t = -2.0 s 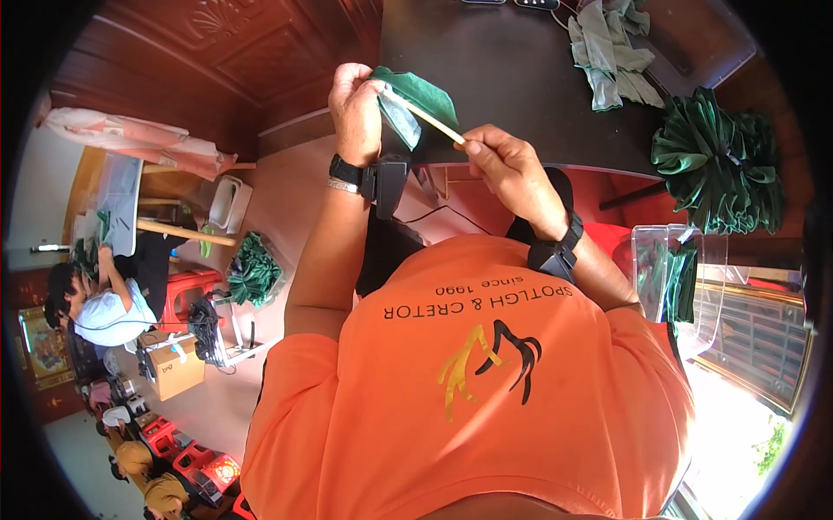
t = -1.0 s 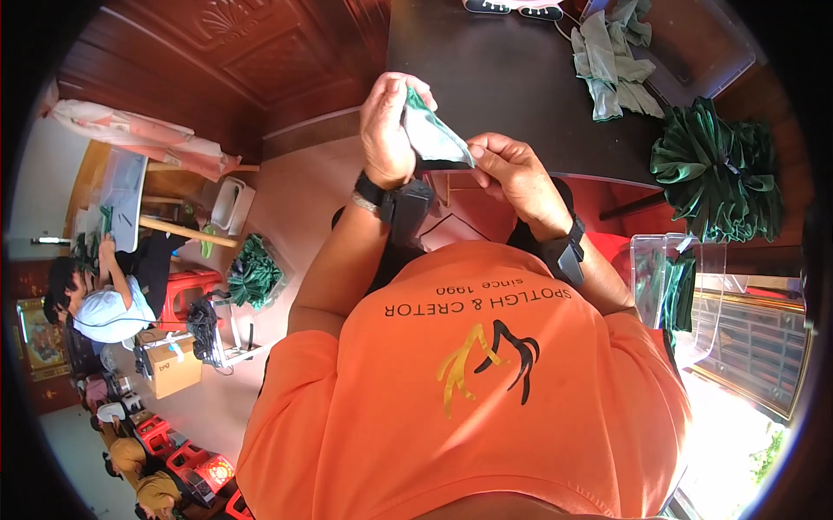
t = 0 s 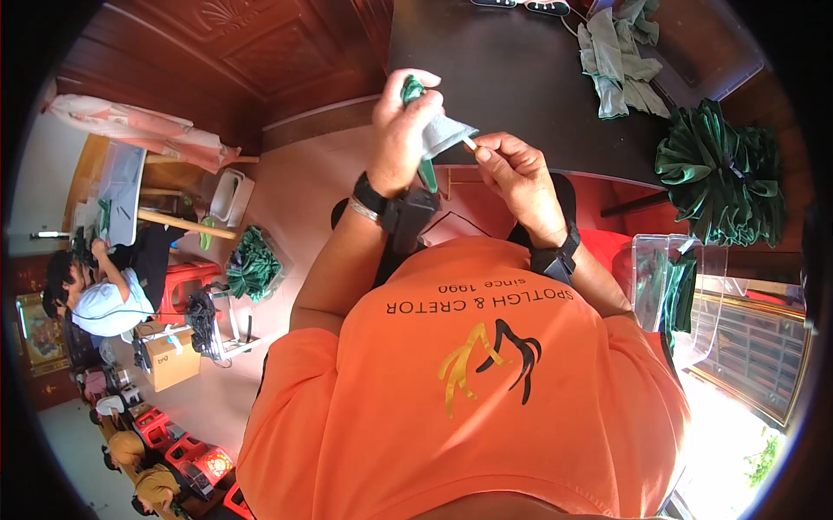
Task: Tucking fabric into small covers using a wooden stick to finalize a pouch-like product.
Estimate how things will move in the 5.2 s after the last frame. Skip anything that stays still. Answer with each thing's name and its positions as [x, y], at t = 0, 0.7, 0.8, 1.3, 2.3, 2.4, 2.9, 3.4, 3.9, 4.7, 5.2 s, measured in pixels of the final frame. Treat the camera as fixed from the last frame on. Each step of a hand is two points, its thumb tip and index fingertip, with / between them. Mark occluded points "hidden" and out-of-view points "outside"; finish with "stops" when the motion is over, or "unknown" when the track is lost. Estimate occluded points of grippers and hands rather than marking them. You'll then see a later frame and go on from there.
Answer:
thin wooden stick: [470, 143] [457, 126] [456, 118] [464, 134] [451, 123] [472, 131] [485, 139] [478, 150] [489, 150] [485, 149] [490, 136]
green velvet fabric cover: [435, 133] [410, 118] [390, 108] [429, 110] [418, 105] [445, 102] [457, 124] [459, 135] [461, 130] [453, 129] [457, 115]
left hand: [432, 96]/[436, 90] [377, 77]/[398, 80] [353, 72]/[375, 73] [450, 96]/[445, 82] [406, 99]/[441, 93] [437, 114]/[466, 115] [411, 91]/[425, 68] [413, 93]/[424, 82] [417, 96]/[434, 90] [410, 95]/[432, 93] [383, 91]/[398, 63]
right hand: [478, 154]/[469, 154] [483, 144]/[476, 143] [497, 150]/[488, 147] [479, 147]/[468, 151] [473, 150]/[464, 150] [479, 142]/[467, 143] [494, 147]/[485, 148] [489, 158]/[480, 171] [495, 156]/[484, 167] [489, 153]/[482, 162] [494, 144]/[488, 149]

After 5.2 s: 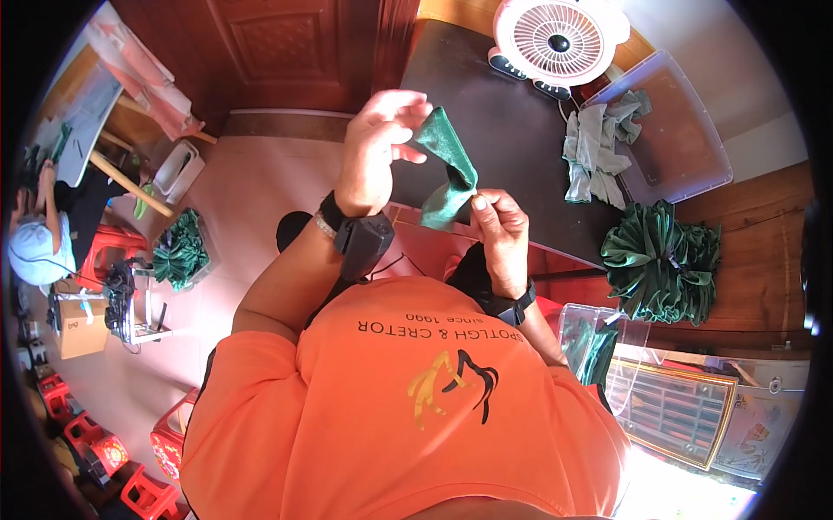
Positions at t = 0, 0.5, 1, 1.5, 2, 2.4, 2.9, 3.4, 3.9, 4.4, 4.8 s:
thin wooden stick: [475, 194] hidden hidden hidden [488, 200] [494, 204] [512, 231] [637, 277] [620, 352] [616, 376] [632, 345]
green velvet fabric cover: [452, 166] [450, 180] [424, 167] [423, 166] [477, 165] [482, 170] [508, 188] [593, 230] [618, 340] [594, 369] hidden
left hand: [404, 122]/[424, 101] [429, 136]/[444, 125] [397, 129]/[415, 136] [397, 142]/[403, 161] [380, 148]/[390, 157] [454, 145]/[454, 156] [513, 151]/[512, 154] [599, 193]/[595, 197] [636, 317]/[632, 320] [616, 249]/[615, 246] [574, 148]/[572, 134]
right hand: [477, 202]/[469, 205] [475, 207]/[471, 204] [449, 197]/[445, 211] [458, 187]/[451, 204] [501, 194]/[487, 210] [504, 198]/[493, 212] [523, 221]/[508, 237] [601, 287]/[596, 272] [604, 363]/[606, 359] [601, 386]/[598, 385] [622, 356]/[620, 355]

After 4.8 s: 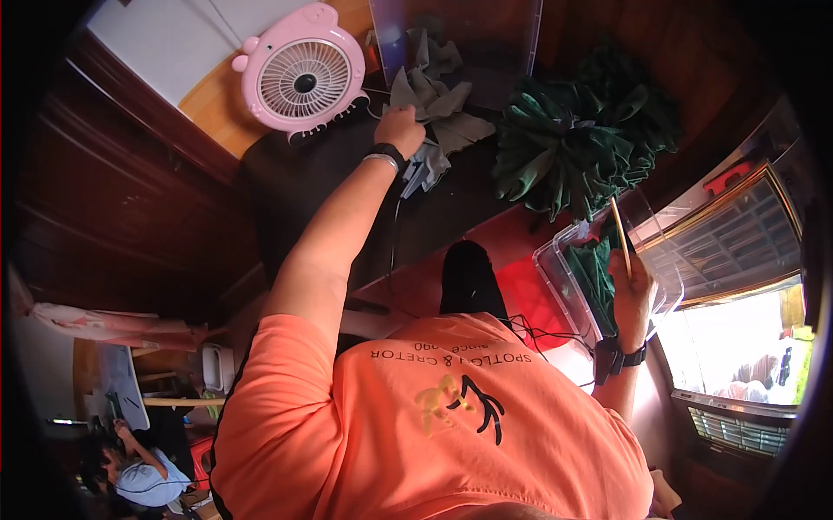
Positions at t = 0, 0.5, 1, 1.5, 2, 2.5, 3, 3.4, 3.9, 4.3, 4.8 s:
thin wooden stick: [621, 237] [527, 199] [312, 195] [294, 242] [300, 232] [293, 240] [287, 226] [283, 242] [287, 239] [288, 241] [314, 266]
green velvet cover with grey lining: [419, 153] [330, 155] [319, 234] [325, 249] [337, 270] [331, 275] [309, 273] [308, 257] [323, 277] [311, 282] [296, 299]
left hand: [416, 125]/[407, 115] [306, 146]/[323, 143] [256, 227]/[282, 220] [317, 259]/[324, 253] [327, 265]/[321, 262] [312, 262]/[319, 253] [306, 268]/[312, 259] [302, 266]/[304, 250] [308, 274]/[314, 257] [283, 270]/[303, 258] [266, 270]/[283, 265]
right hand: [618, 258]/[618, 256] [517, 236]/[512, 232] [328, 241]/[336, 239] [326, 269]/[331, 266] [333, 262]/[338, 257] [323, 264]/[330, 259] [314, 260]/[318, 262] [313, 272]/[317, 269] [321, 259]/[325, 253] [323, 263]/[328, 259] [349, 262]/[348, 259]

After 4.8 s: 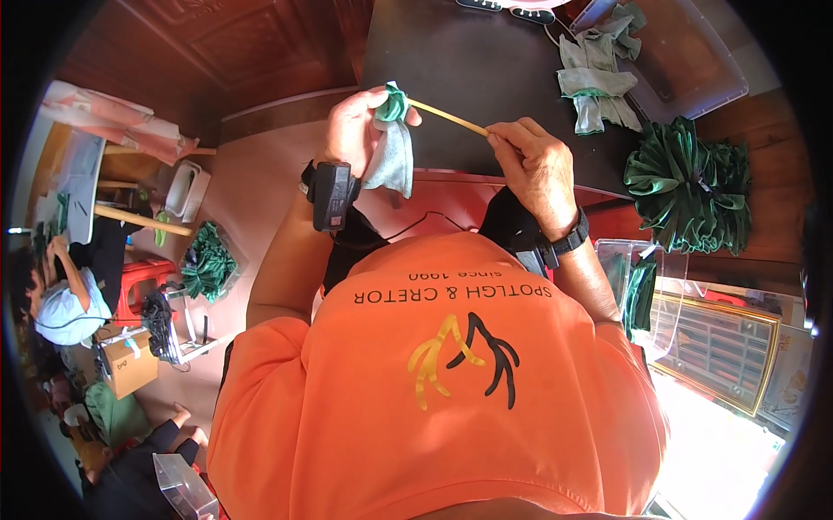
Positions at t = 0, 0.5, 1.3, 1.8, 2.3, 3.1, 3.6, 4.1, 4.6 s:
thin wooden stick: [449, 117] [442, 142] [448, 120] [450, 133] [459, 116] [453, 129] [458, 129] [471, 138] [466, 149]
green velvet cover with grey lining: [392, 139] [400, 148] [388, 110] [417, 124] [397, 114] [414, 87] [415, 83] [432, 105] [440, 113]
left hand: [377, 88]/[401, 95] [381, 78]/[414, 121] [360, 63]/[388, 65] [406, 74]/[434, 92] [376, 66]/[421, 83] [429, 93]/[450, 106] [439, 105]/[459, 115] [468, 134]/[475, 139] [378, 38]/[411, 9]
right hand: [496, 139]/[495, 135] [471, 158]/[464, 164] [488, 155]/[481, 154] [475, 158]/[465, 161] [492, 153]/[482, 155] [474, 153]/[461, 157] [476, 155]/[469, 151] [479, 149]/[476, 142] [479, 155]/[461, 166]

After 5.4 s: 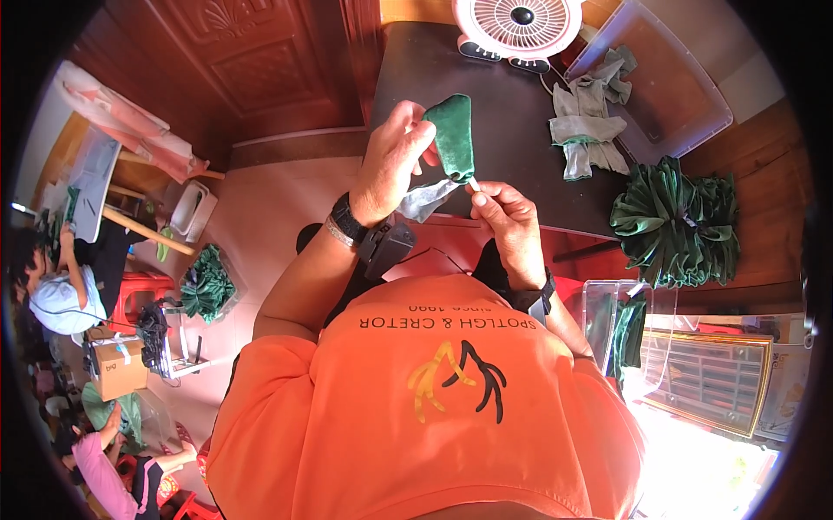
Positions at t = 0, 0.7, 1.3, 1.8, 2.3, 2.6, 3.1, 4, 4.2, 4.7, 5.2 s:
thin wooden stick: [474, 186] [471, 188] [478, 194] [465, 213] [466, 202] [457, 210] [457, 197] [445, 221] [460, 223] [465, 221] [475, 215]
green velvet cover with grey lining: [450, 151] [443, 165] [440, 174] [441, 191] [434, 184] [434, 190] [423, 187] [419, 202] [442, 190] [436, 200] [444, 194]
left hand: [430, 124]/[434, 130] [421, 150]/[411, 169] [421, 141]/[429, 144] [429, 179]/[434, 185] [416, 170]/[421, 179] [423, 180]/[424, 191] [404, 184]/[411, 174] [417, 140]/[441, 166] [436, 128]/[471, 141] [418, 121]/[444, 151] [440, 102]/[449, 146]
right hand: [478, 196]/[469, 192] [475, 197]/[465, 195] [481, 208]/[477, 197] [470, 216]/[461, 218] [471, 215]/[465, 209] [466, 219]/[456, 218] [464, 208]/[458, 203] [456, 238]/[448, 225] [469, 233]/[454, 223] [472, 231]/[464, 228] [480, 225]/[474, 216]

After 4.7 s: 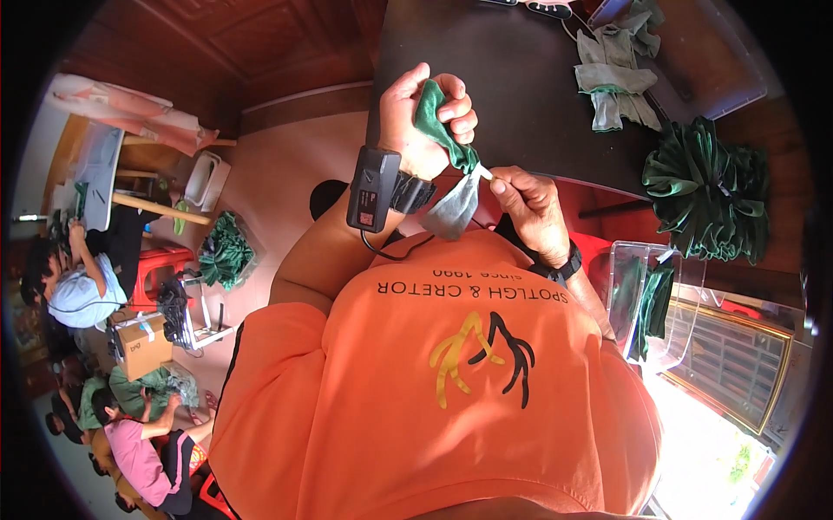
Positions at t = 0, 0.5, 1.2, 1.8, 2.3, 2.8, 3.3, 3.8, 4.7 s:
thin wooden stick: [485, 173] [496, 166] [499, 153] [464, 122] [464, 130] [464, 142] [462, 143] [465, 150] [465, 162]
green velvet cover with grey lining: [452, 149] [461, 143] [471, 151] [446, 99] [426, 105] [414, 113] [414, 117] [426, 122] [426, 135]
left hand: [427, 65]/[458, 95] [450, 43]/[463, 90] [489, 87]/[479, 97] [424, 114]/[439, 115] [437, 129]/[445, 131] [431, 146]/[435, 141] [443, 169]/[447, 158] [443, 167]/[446, 161] [450, 186]/[446, 178]
right hand: [494, 183]/[485, 181] [502, 178]/[496, 168] [505, 160]/[496, 157] [480, 146]/[470, 142] [474, 147]/[465, 143] [474, 156]/[464, 148] [473, 159]/[465, 155] [476, 164]/[468, 161] [473, 174]/[468, 174]

